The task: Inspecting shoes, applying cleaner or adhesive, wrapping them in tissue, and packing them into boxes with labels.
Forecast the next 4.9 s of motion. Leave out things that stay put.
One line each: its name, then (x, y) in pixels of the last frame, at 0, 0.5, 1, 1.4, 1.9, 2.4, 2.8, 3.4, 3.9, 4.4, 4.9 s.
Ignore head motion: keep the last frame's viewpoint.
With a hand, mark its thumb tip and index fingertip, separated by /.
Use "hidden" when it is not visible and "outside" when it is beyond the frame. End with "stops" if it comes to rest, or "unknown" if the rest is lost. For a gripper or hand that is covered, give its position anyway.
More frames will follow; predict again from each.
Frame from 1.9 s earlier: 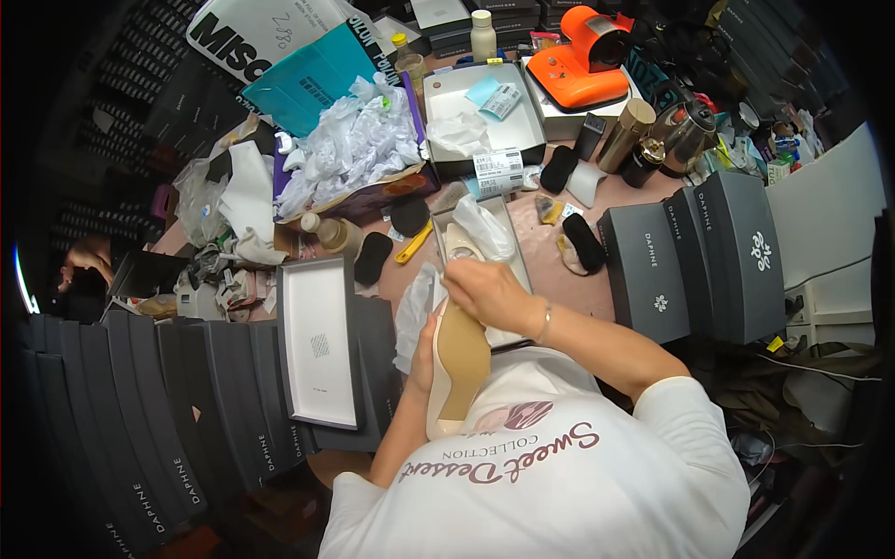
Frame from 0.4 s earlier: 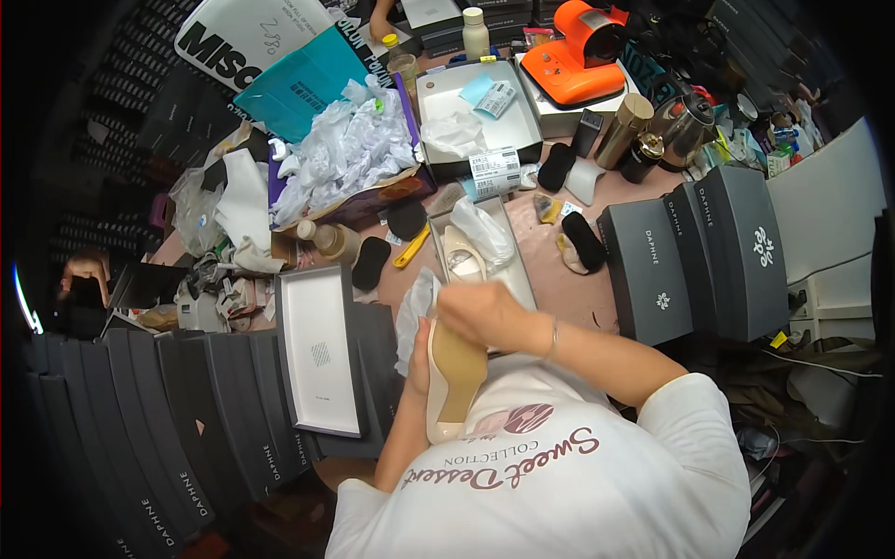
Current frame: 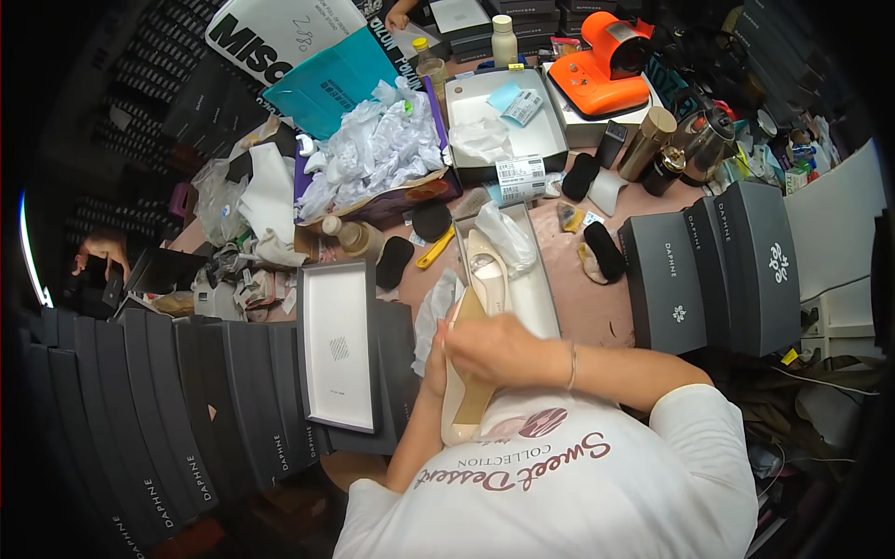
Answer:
cream high-heeled shoe: (467, 384) (477, 365) (471, 355) (461, 348) (436, 299) stops
cream high-heeled shoe: (487, 277) (487, 277) (487, 277) (487, 277) (479, 268) (479, 338) (444, 361) (420, 332) (387, 326) (396, 327) (376, 318)
small yellowish cleaning sponge: hidden hidden (485, 294) (515, 274) (533, 281) (504, 233) (513, 225) (472, 262) (338, 210) (340, 217) (356, 194)
left hand: (436, 318)/(471, 302) (442, 311)/(484, 300) (440, 307)/(485, 297) (424, 303)/(463, 289) (508, 319)/(498, 313) (431, 367)/(467, 340) (455, 308)/(501, 295) (449, 306)/(490, 292) (428, 306)/(467, 287) (432, 302)/(470, 284) (420, 303)/(455, 282)
right hand: (454, 336)/(462, 325) (474, 376)/(482, 369) (496, 346)/(498, 338) (503, 256)/(507, 262) (534, 263)/(530, 269) (503, 220)/(501, 227) (508, 232)/(509, 233) (465, 254)/(470, 257) (347, 216)/(338, 208) (357, 224)/(335, 217) (363, 204)/(350, 188)

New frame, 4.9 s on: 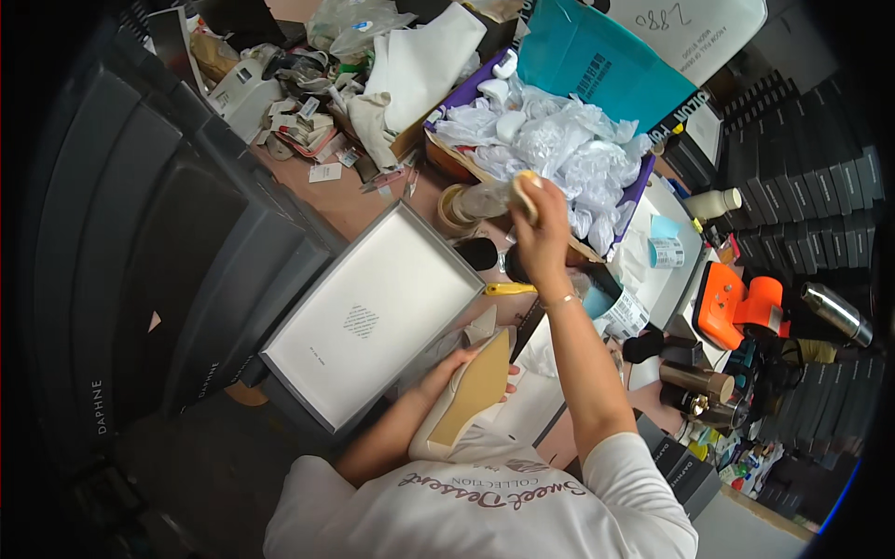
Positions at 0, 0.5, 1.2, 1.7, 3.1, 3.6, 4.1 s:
cream high-heeled shoe: (470, 391) (468, 411) (487, 483) (491, 491) (498, 482) (507, 497) (529, 505)
small yellowish cleaning sponge: (524, 196) (499, 352) hidden hidden hidden hidden (507, 483)
small clear bottle with white cap: (487, 200) (468, 202) stops
left hand: (473, 349)/(507, 349) (468, 352)/(501, 351) (482, 394)/(507, 378) (482, 397)/(514, 392) (484, 383)/(518, 394) (496, 395)/(531, 404) (507, 421)/(538, 415)
right hand: (518, 210)/(528, 185) (506, 361)/(506, 340) (478, 439)/(488, 437) (483, 478)/(492, 477) (500, 427)/(511, 427) (498, 450)/(509, 452) (504, 474)/(515, 478)

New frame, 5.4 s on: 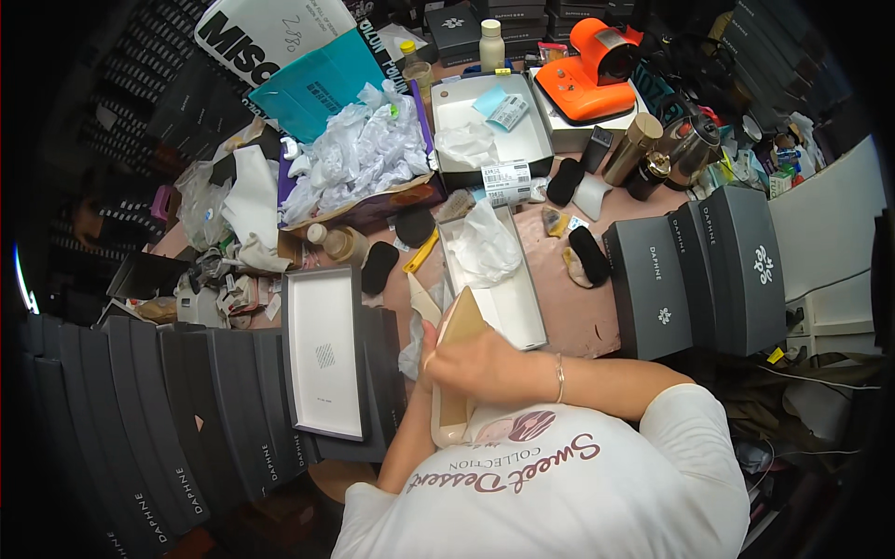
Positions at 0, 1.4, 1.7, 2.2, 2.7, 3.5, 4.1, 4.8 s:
cream high-heeled shoe: (422, 303) (416, 319) (438, 315) (452, 312) (446, 305) (433, 333) (451, 277) (483, 328)
cream high-heeled shoe: (453, 366) (494, 272) (498, 280) (505, 283) (492, 285) (490, 289) (494, 297) (543, 289)
left hand: (420, 320)/(462, 303) (432, 337)/(426, 334) (435, 367)/(443, 345) (444, 362)/(459, 338) (437, 328)/(456, 309) (437, 333)/(456, 317) (478, 303)/(473, 305) (477, 338)/(480, 321)
right hand: (446, 369)/(448, 362) (522, 306)/(505, 284) (533, 319)/(506, 296) (538, 324)/(512, 303) (521, 304)/(498, 287) (528, 336)/(494, 306) (526, 304)/(482, 302) (590, 281)/(513, 295)

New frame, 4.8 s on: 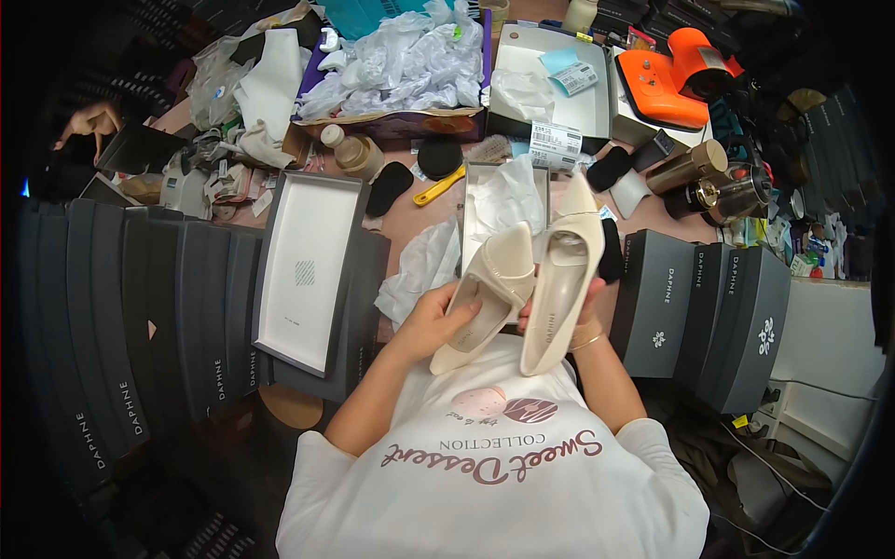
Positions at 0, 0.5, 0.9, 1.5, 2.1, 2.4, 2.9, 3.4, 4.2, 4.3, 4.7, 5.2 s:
cream high-heeled shoe: (487, 296) (485, 263) (565, 258) (599, 256) (618, 312) (624, 319) (603, 359) (554, 334) (590, 307) (604, 316) (698, 321) (670, 332)
cream high-heeled shoe: (564, 277) (582, 272) stops
white tissue shoe bag: (503, 196) (503, 196) (503, 196) (494, 263) (519, 288) (527, 296) (514, 298) (496, 330) (619, 341) (632, 366) (696, 343) (669, 348)
left hand: (476, 304)/(482, 286) (474, 276)/(478, 256) (468, 243)/(462, 218) (432, 278)/(422, 286) (532, 286)/(514, 298) (537, 291)/(531, 299) (507, 276)/(506, 268) (505, 316)/(499, 265) (551, 426)/(573, 426) (551, 429)/(573, 430) (555, 383)/(577, 352) (430, 256)/(417, 252)
right hand: (611, 284)/(524, 268) (539, 309)/(565, 254) (565, 323)/(564, 280) (615, 314)/(594, 284) (626, 352)/(607, 317) (629, 365)/(613, 326) (654, 394)/(603, 357) (592, 330)/(551, 316) (547, 336)/(535, 299) (559, 340)/(549, 303) (663, 344)/(679, 326) (651, 360)/(657, 343)

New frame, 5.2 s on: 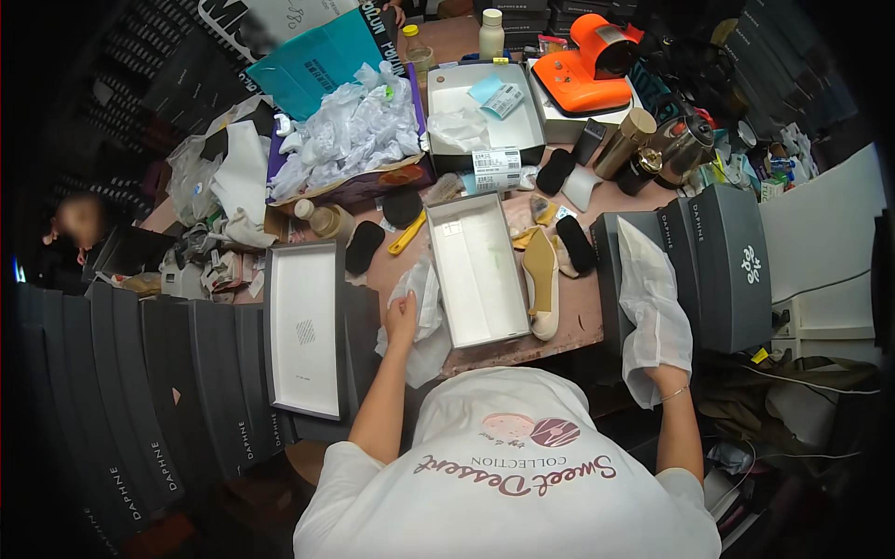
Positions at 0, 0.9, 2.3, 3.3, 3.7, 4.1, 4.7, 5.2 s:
cream high-heeled shoe: (541, 282) (542, 290) (520, 283) (504, 274) (374, 241) (522, 295) (517, 244) (558, 243)
white tissue shoe bag: (418, 319) (413, 287) (489, 297) (499, 305) (383, 258) (520, 289) (506, 267) (538, 263)
white paper divider sheet: hidden hidden hidden hidden hidden hidden (461, 254) (469, 275)
left hand: (417, 297)/(407, 298) (416, 280)/(417, 272) (528, 354)/(549, 343) (545, 377)/(545, 346) (394, 290)/(358, 271) (510, 317)/(492, 256) (489, 285)/(485, 279) (467, 269)/(459, 273)
right hand: (644, 330)/(647, 314) (561, 314)/(559, 310) (532, 294)/(513, 267) (494, 290)/(481, 259) (488, 340)/(482, 316) (534, 303)/(516, 295) (530, 279)/(507, 278) (552, 282)/(540, 268)

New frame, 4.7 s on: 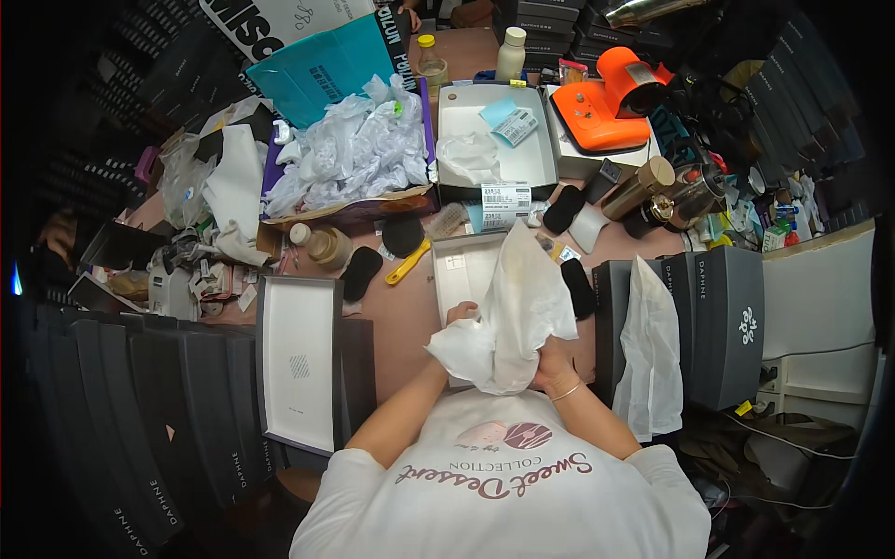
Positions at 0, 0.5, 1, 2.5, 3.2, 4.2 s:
cream high-heeled shoe: (650, 335) (650, 335) (650, 335) (520, 348) (473, 306) hidden
cream high-heeled shoe: (524, 300) (570, 300) (479, 324) hidden hidden hidden
white tissue shoe bag: (650, 349) (650, 349) (650, 349) (515, 336) (473, 305) hidden
white tissue shoe bag: (509, 319) (548, 319) (479, 319) hidden hidden hidden
white paper divider sheet: (459, 286) (468, 315) (436, 302) (464, 368) (464, 368) hidden
grey shoebox lid with white interior: (298, 363) (298, 363) (298, 363) (298, 363) (298, 363) (442, 305)
grey shoebox base with white interior: (468, 293) (468, 293) (468, 293) (468, 293) (468, 293) (440, 323)
left hand: (486, 321)/(482, 313) (466, 309)/(457, 311) (441, 322)/(412, 291) (567, 360)/(569, 341) (440, 356)/(433, 329) (419, 338)/(412, 322)
right hand: (530, 326)/(506, 320) (554, 333)/(541, 313) (475, 362)/(489, 313) (512, 481)/(488, 465) (500, 338)/(501, 308) (477, 309)/(488, 298)

